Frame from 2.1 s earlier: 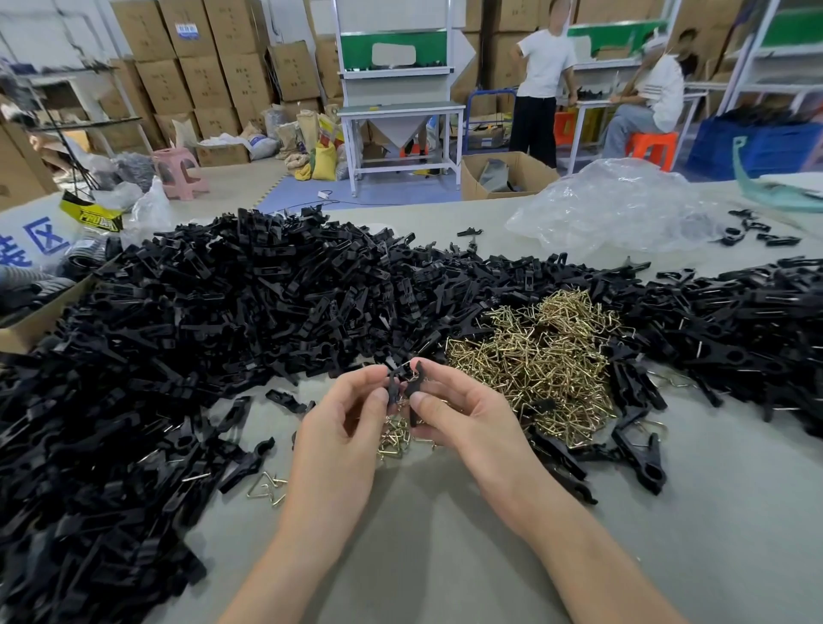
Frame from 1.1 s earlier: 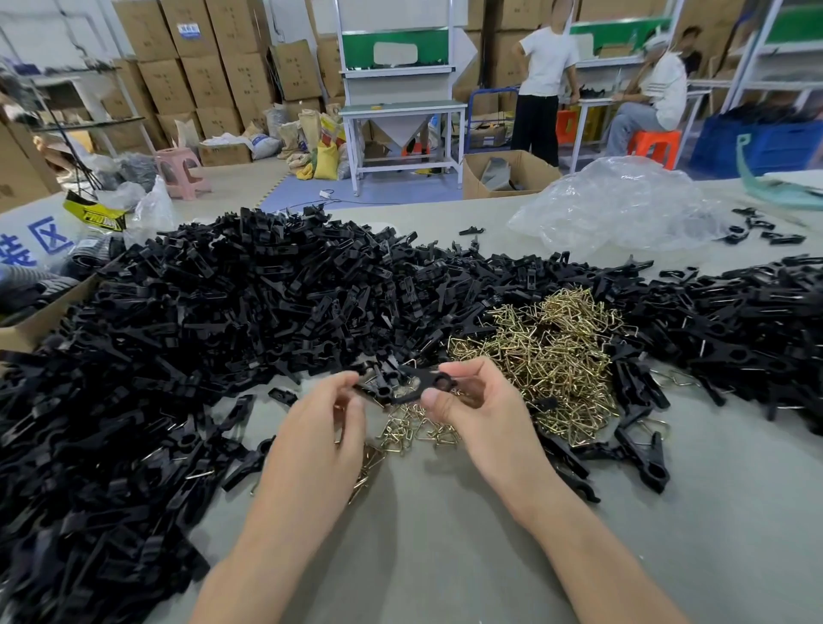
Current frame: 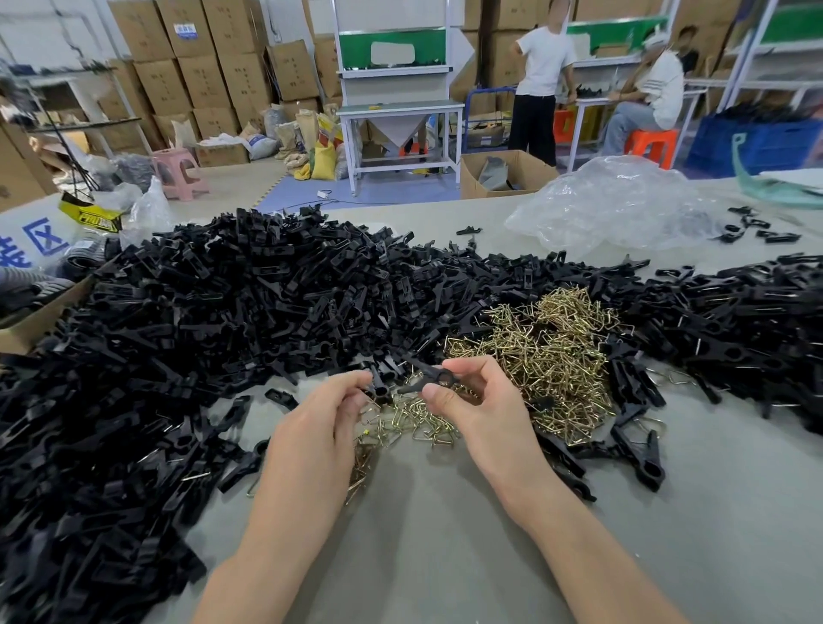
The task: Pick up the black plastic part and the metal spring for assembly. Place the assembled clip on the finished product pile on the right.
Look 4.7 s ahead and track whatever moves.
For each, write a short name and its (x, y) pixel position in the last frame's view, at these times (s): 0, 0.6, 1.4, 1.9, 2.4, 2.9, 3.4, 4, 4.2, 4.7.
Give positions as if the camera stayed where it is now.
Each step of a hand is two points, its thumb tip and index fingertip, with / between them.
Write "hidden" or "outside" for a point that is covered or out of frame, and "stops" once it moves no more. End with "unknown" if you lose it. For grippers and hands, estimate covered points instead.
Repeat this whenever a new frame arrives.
black plastic clip: (428, 378) (398, 399) (393, 415) (399, 453) (400, 458) (400, 459) (403, 418) hidden hidden hidden
left hand: (357, 393)/(375, 379) (364, 387)/(358, 364) (379, 389)/(403, 386) (411, 410)/(437, 402) (414, 415)/(424, 424) (417, 407)/(426, 412) (385, 386)/(404, 386) (324, 410)/(358, 381) (310, 426)/(295, 396) (273, 408)/(257, 399)
right hand: (425, 389)/(440, 366) (399, 416)/(411, 393) (376, 434)/(387, 409) (361, 466)/(363, 453) (366, 472)/(382, 459) (366, 470)/(383, 459) (391, 432)/(386, 407) (661, 255)/(724, 255) (475, 354)/(500, 301) (420, 392)/(412, 354)

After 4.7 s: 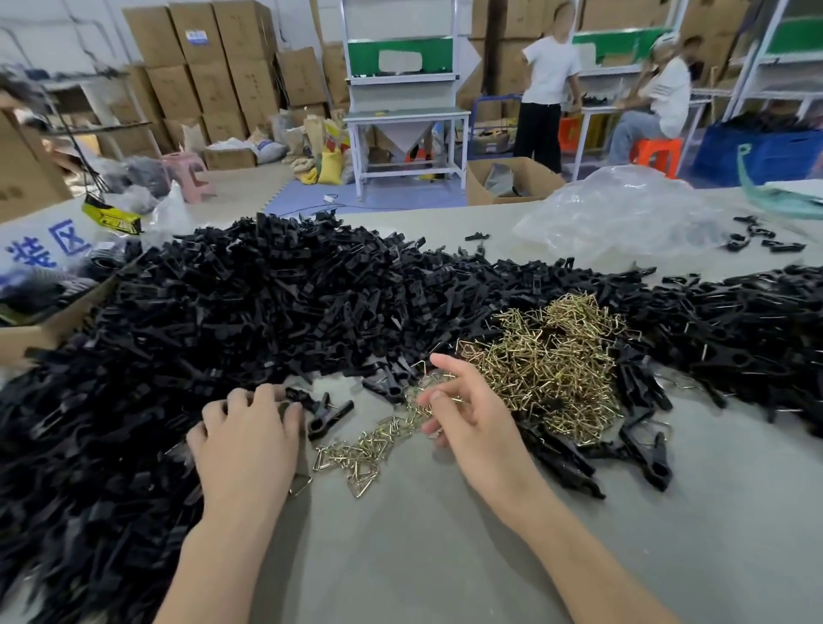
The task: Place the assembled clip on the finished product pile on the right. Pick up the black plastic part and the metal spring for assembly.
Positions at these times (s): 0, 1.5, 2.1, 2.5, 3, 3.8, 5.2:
left hand: (291, 406)/(274, 397) (340, 367)/(355, 349) (399, 385)/(410, 381) (390, 386)/(400, 370) (398, 388)/(410, 379) (391, 384)/(404, 374) (403, 390)/(414, 383)
right hand: (434, 392)/(427, 355) (444, 379)/(441, 347) (419, 396)/(421, 363) (416, 399)/(420, 358) (419, 398)/(423, 357) (418, 399)/(416, 361) (431, 388)/(431, 352)

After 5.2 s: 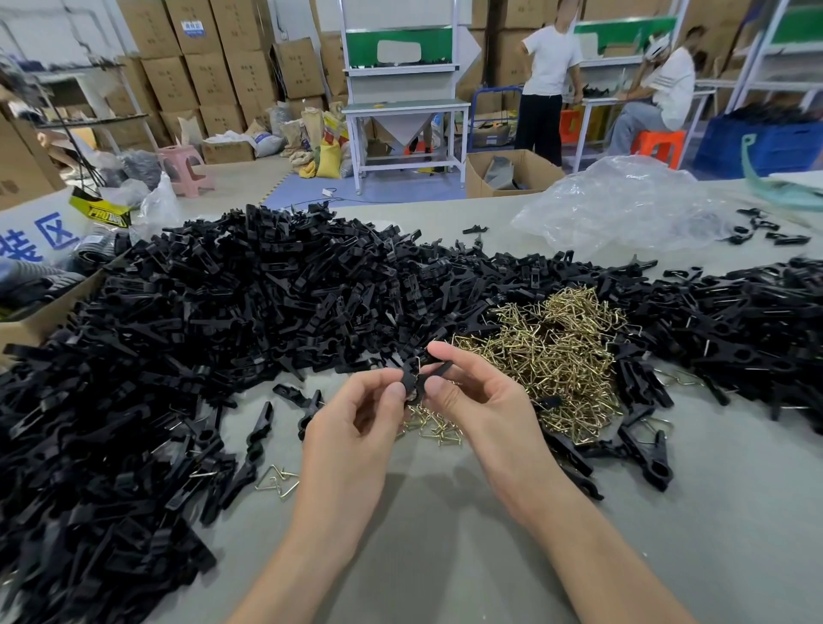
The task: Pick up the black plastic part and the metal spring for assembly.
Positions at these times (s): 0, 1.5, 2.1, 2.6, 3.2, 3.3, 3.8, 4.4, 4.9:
black plastic clip: (417, 378) (416, 396) (410, 386) (411, 385) (413, 388) (416, 385) (413, 384) (435, 364) (537, 326)
left hand: (395, 387)/(406, 380) (387, 390)/(410, 383) (394, 394)/(395, 360) (394, 391)/(396, 367) (400, 393)/(402, 378) (403, 398)/(409, 378) (387, 397)/(394, 363) (410, 401)/(406, 379) (482, 382)/(468, 364)
right hand: (424, 385)/(424, 348) (423, 396)/(416, 358) (420, 393)/(416, 357) (416, 393)/(413, 357) (422, 391)/(419, 352) (422, 389)/(415, 356) (413, 392)/(400, 377) (424, 377)/(412, 368) (529, 342)/(513, 333)

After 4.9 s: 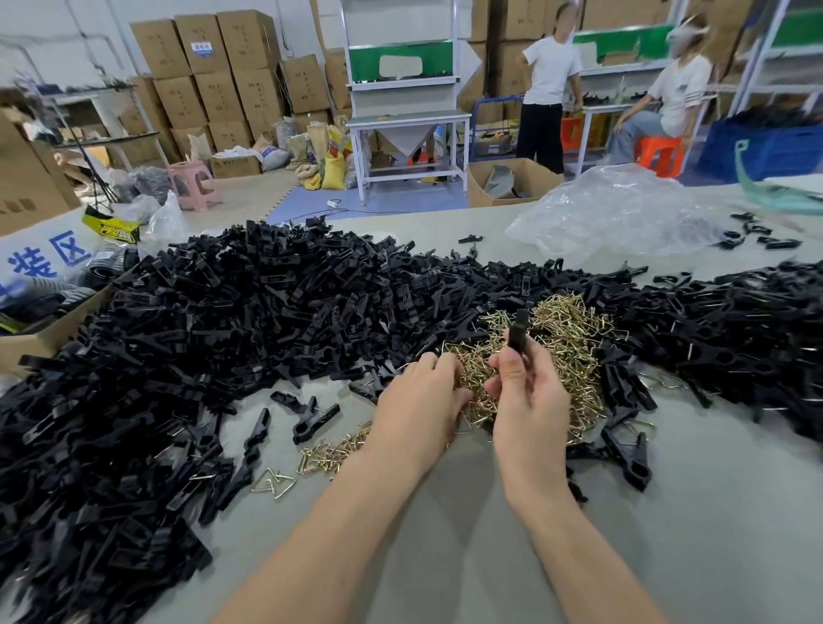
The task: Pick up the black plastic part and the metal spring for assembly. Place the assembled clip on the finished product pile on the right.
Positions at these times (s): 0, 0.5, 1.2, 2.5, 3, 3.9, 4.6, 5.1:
black plastic clip: (518, 332) (481, 343) (437, 355) (443, 354) (437, 357) (435, 350) (412, 383) (408, 390)
brass wire spring: hidden hidden hidden hidden (412, 384) (394, 371) (395, 378) (389, 383)
left hand: (470, 387)/(457, 369) (465, 408)/(451, 379) (383, 384)/(399, 377) (383, 373)/(394, 354) (401, 385)/(415, 373) (389, 379)/(393, 378) (386, 376)/(392, 387) (382, 382)/(387, 391)
right hand: (510, 347)/(496, 339) (473, 359)/(466, 348) (426, 369)/(417, 355) (437, 368)/(421, 358) (427, 373)/(411, 362) (427, 370)/(414, 352) (412, 400)/(408, 358) (408, 408)/(410, 383)

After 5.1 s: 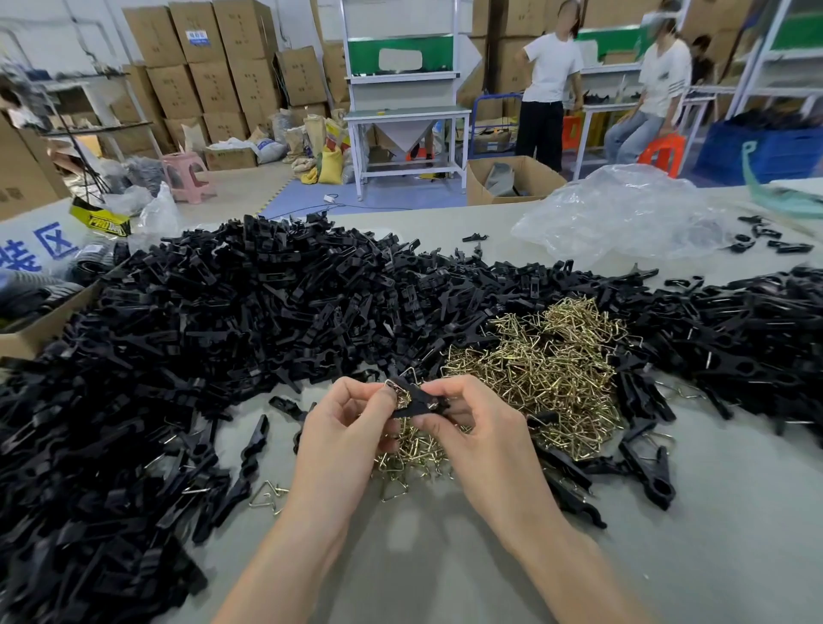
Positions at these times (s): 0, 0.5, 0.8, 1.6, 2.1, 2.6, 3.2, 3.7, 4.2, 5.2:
black plastic clip: (417, 400) (417, 415) (428, 414) (427, 447) (420, 424) (741, 264) hidden hidden hidden hidden
left hand: (388, 390)/(395, 402) (395, 392)/(425, 429) (407, 377)/(484, 403) (441, 396)/(461, 432) (407, 375)/(468, 399) (420, 392)/(457, 397) (358, 406)/(349, 381) (349, 405)/(353, 390) (351, 388)/(354, 388) (396, 391)/(396, 399)
right hand: (417, 419)/(419, 392) (405, 428)/(407, 396) (404, 410)/(397, 384) (395, 460)/(401, 452) (411, 430)/(399, 407) (712, 268)/(775, 234) (433, 397)/(420, 357) (443, 400)/(421, 375) (444, 397)/(422, 374) (449, 393)/(429, 371)

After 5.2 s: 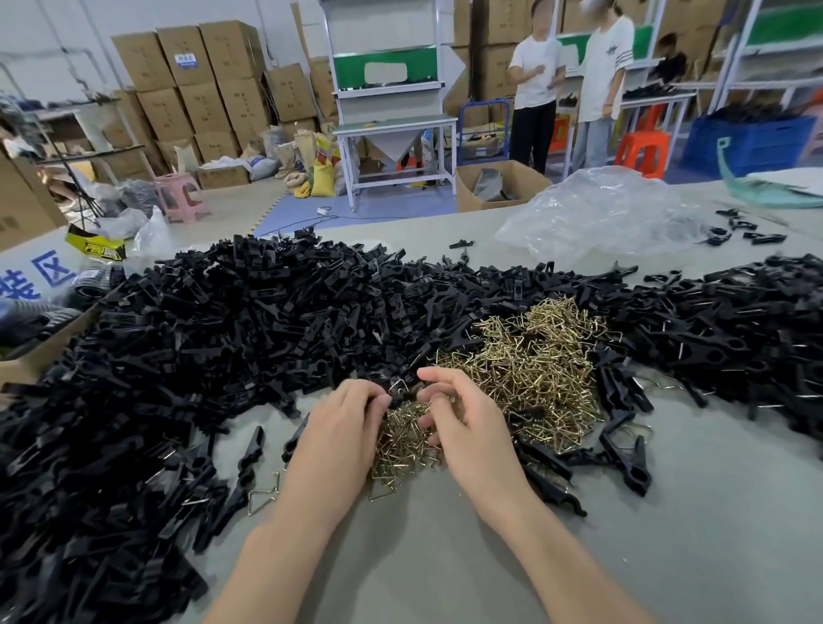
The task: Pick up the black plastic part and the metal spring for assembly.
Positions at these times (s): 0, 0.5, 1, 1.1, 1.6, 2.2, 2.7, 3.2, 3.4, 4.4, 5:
black plastic clip: hidden (383, 408) (403, 382) (404, 381) (403, 379) (408, 382) (412, 385) (419, 399) (444, 377) (420, 393) (418, 385)
left hand: (384, 395)/(385, 403) (368, 386)/(382, 390) (382, 399)/(392, 377) (388, 398)/(399, 377) (391, 395)/(399, 374) (401, 400)/(412, 382) (402, 407)/(409, 386) (395, 402)/(415, 380) (416, 430)/(403, 395) (386, 405)/(399, 397) (390, 402)/(403, 392)
right hand: (435, 395)/(413, 375) (386, 411)/(383, 398) (417, 397)/(414, 370) (408, 404)/(410, 379) (415, 398)/(414, 361) (412, 398)/(412, 358) (410, 404)/(413, 371) (427, 388)/(413, 373) (458, 371)/(447, 353) (437, 379)/(425, 368) (434, 384)/(427, 361)

